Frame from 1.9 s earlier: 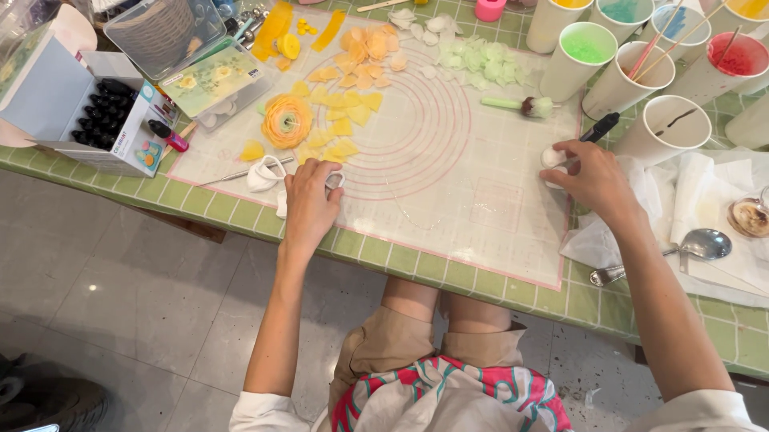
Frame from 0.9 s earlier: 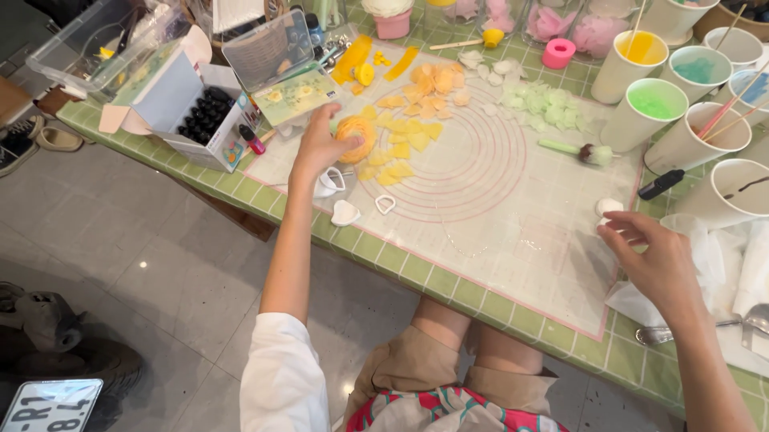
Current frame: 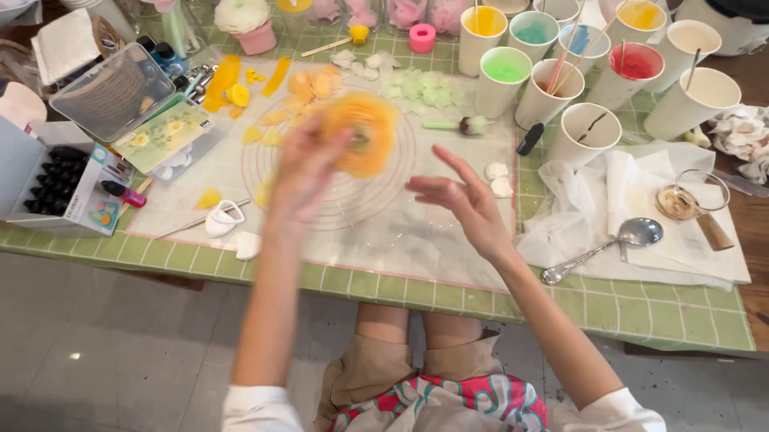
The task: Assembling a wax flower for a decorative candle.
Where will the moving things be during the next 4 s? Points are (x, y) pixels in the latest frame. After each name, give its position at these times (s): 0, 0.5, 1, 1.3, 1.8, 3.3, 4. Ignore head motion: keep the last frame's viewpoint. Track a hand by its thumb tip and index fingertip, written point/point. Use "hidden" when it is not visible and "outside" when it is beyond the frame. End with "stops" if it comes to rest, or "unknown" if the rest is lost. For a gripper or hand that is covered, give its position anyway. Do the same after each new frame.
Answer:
orange wax flower on green stem: (359, 134) (465, 139) (469, 149) (474, 148) (478, 150) (480, 133) (490, 146)
left hand: (344, 134)/(346, 110) (461, 138)/(459, 116) (464, 145)/(462, 123) (465, 142)/(466, 125) (463, 142)/(465, 128) (461, 126)/(464, 111) (481, 129)/(480, 119)
right hand: (450, 184)/(439, 148) (494, 155)/(495, 113) (493, 163)/(484, 135) (504, 161)/(491, 139) (502, 164)/(491, 140) (532, 146)/(501, 132) (497, 164)/(489, 142)

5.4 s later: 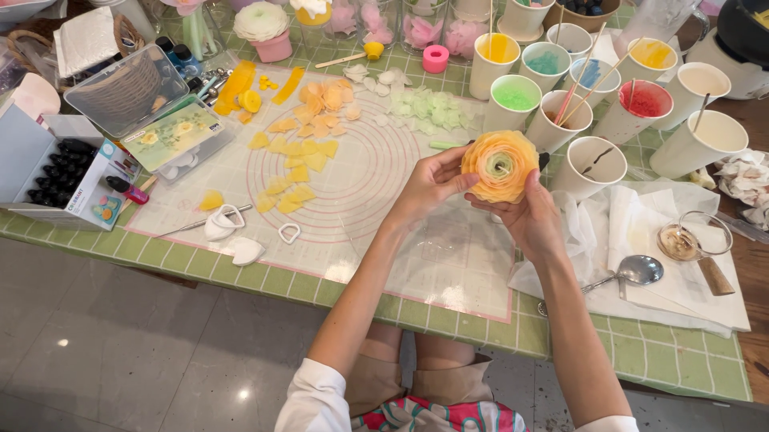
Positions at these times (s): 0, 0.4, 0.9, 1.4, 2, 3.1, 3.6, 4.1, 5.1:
orange wax flower on green stem: (500, 166) (500, 170) (496, 171) (489, 172) (497, 176) (476, 158) (470, 161) (504, 192) (521, 208)
left hand: (479, 181)/(480, 148) (485, 198)/(479, 148) (484, 203)/(477, 149) (463, 160)/(476, 156) (484, 171)/(487, 145) (455, 157)/(473, 142) (446, 159)/(457, 137) (489, 195)/(508, 162) (516, 216)/(540, 155)
right hand: (537, 170)/(494, 161) (536, 170)/(497, 159) (499, 195)/(486, 176) (486, 206)/(483, 173) (525, 174)/(494, 168) (566, 175)/(506, 150) (547, 176)/(509, 159) (544, 178)/(515, 152) (539, 188)/(515, 161)

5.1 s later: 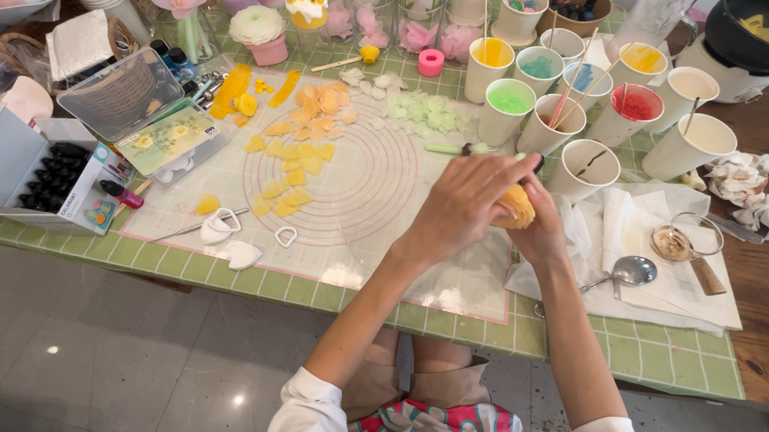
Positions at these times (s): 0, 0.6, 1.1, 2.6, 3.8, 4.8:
orange wax flower on green stem: (514, 206) (510, 211) (504, 208) (501, 214) (487, 192) (488, 187)
thin yellow wax petal: (274, 190) (274, 190) (274, 190) (274, 190) (274, 190) (276, 165)
left hand: (509, 214)/(533, 154) (494, 219)/(496, 188) (489, 223)/(496, 184) (487, 223)/(489, 189) (478, 163)/(480, 158) (279, 158)/(275, 153)
right hand: (531, 186)/(507, 160) (540, 196)/(521, 164) (530, 203)/(526, 156) (525, 198)/(526, 167) (530, 167)/(480, 161) (533, 169)/(484, 162)

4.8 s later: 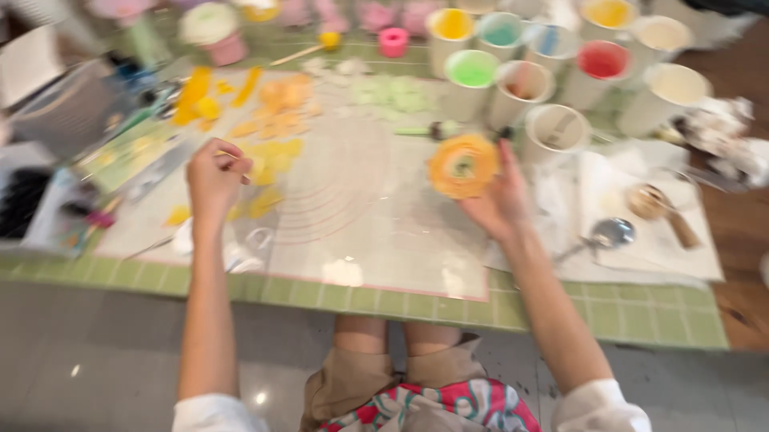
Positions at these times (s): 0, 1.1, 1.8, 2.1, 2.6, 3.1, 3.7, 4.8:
orange wax flower on green stem: (464, 166) (456, 163) (455, 171) (465, 176) (459, 187) (466, 190) stops
thin yellow wax petal: (244, 172) hidden hidden (708, 165) (494, 148) hidden hidden hidden
left hand: (250, 163)/(244, 158) (668, 182)/(704, 172) (697, 167)/(705, 167) (681, 156)/(691, 144) (484, 128)/(486, 124) (454, 171)/(468, 158) (456, 168)/(466, 166) (486, 156)/(486, 152)
right hand: (507, 141)/(456, 140) (489, 147)/(460, 132) (483, 154)/(461, 151) (494, 155)/(447, 150) (487, 154)/(467, 160) (483, 156)/(451, 156) (478, 161)/(444, 160) (484, 158)/(451, 152)

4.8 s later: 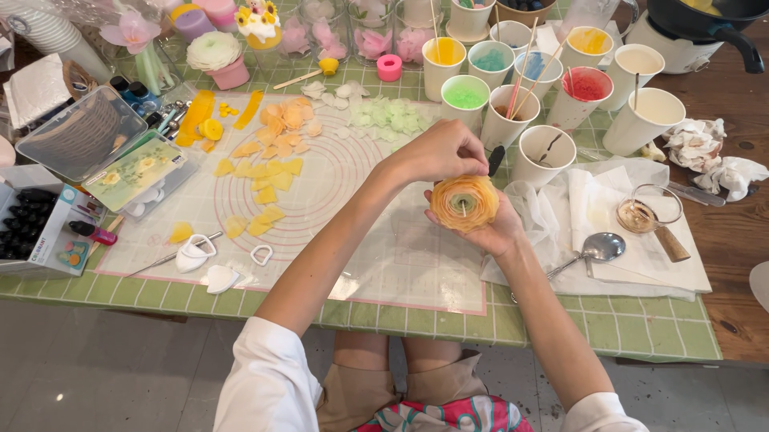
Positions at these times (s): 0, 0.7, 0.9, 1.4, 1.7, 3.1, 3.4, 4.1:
orange wax flower on green stem: (464, 203) (466, 198) (467, 197) (471, 194) (472, 195) (433, 199) (439, 195) (457, 207)
thin yellow wax petal: (234, 226) (234, 226) (234, 226) (234, 226) (234, 226) hidden hidden (616, 139)
left hand: (482, 172)/(481, 169) (472, 167)/(478, 165) (466, 160)/(474, 161) (222, 163)/(225, 162) (227, 222)/(218, 214) (659, 192)/(688, 182) (660, 200)/(679, 195) (618, 127)/(629, 114)
right hand: (480, 174)/(448, 169) (482, 171)/(451, 164) (483, 171)/(454, 165) (480, 170)/(452, 169) (478, 172)/(453, 170) (462, 178)/(440, 168) (463, 177)/(438, 171) (473, 185)/(447, 176)

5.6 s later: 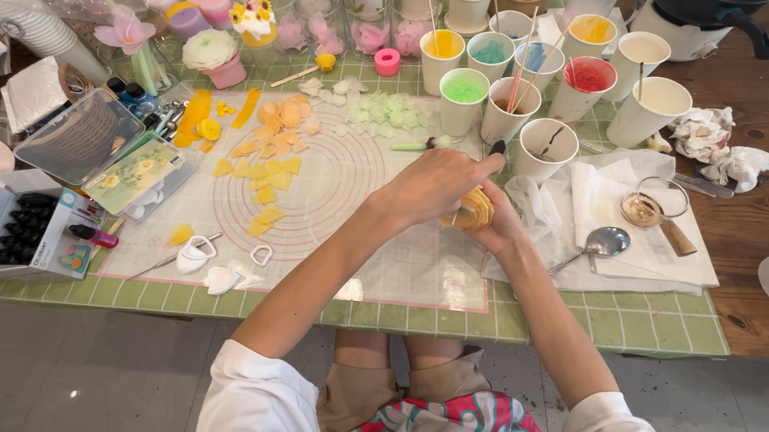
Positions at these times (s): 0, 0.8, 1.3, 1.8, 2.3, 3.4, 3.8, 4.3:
orange wax flower on green stem: (469, 209) (464, 204) (461, 201) (463, 202) (465, 199) (463, 197) (468, 194) (475, 189)
left hand: (461, 190)/(484, 168) (460, 177)/(474, 163) (460, 171)/(479, 158) (461, 171)/(479, 160) (456, 161)/(471, 154) (452, 163)/(465, 150) (458, 154)/(468, 147) (469, 150)/(474, 143)
right hand: (479, 174)/(455, 174) (478, 175)/(458, 173) (474, 175)/(450, 172) (477, 173)/(454, 172) (481, 171)/(457, 166) (484, 172)/(460, 169) (489, 168)/(457, 161) (497, 165)/(463, 157)

